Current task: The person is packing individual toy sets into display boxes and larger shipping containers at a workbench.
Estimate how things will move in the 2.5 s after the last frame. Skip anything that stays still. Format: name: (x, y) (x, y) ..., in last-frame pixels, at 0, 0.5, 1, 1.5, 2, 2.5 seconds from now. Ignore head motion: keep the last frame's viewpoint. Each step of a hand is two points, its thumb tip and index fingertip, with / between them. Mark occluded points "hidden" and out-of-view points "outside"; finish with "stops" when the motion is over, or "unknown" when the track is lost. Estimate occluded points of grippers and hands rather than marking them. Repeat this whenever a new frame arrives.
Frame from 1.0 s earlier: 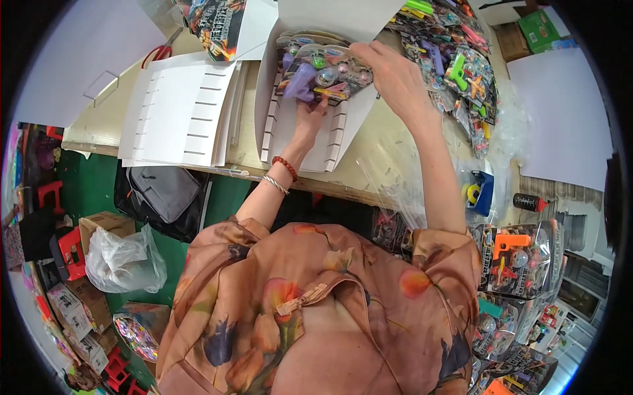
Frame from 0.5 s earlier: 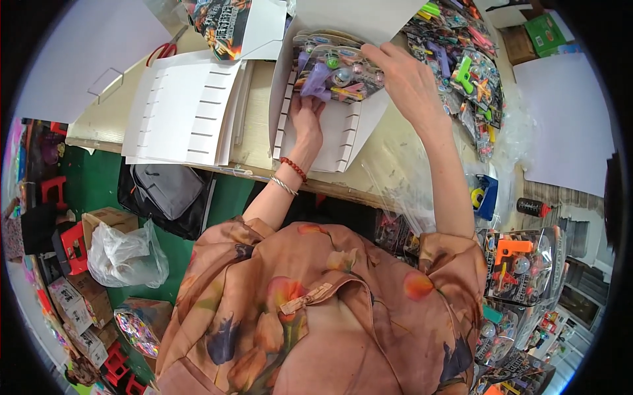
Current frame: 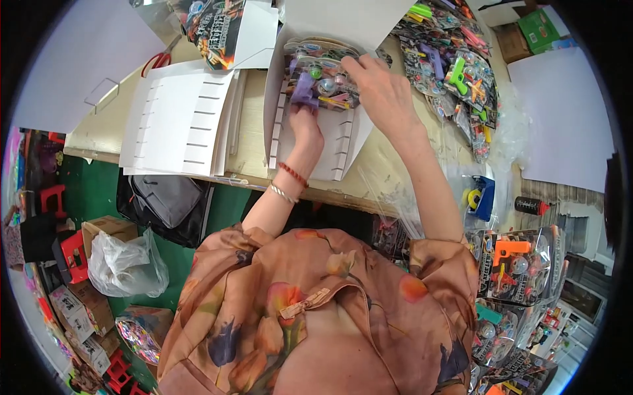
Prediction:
purple toy gun blister pack: (323, 84) (310, 90) (325, 89) stops
purple toy gun blister pack: (425, 63) (425, 63) (425, 63) (447, 72) (450, 124) (439, 178)
green toy gun blister pack: (470, 81) (470, 81) (470, 79) (486, 81) (486, 158) hidden
left hand: (309, 100)/(303, 91) (369, 168)/(372, 158) (410, 81)/(393, 82) (420, 91)/(426, 93) (413, 148)/(412, 143) (409, 138)/(403, 137)
right hand: (361, 79)/(355, 70) (345, 83)/(343, 72) (456, 101)/(460, 78) (480, 107)/(500, 99) (496, 181)/(502, 173) (484, 183)/(480, 165)

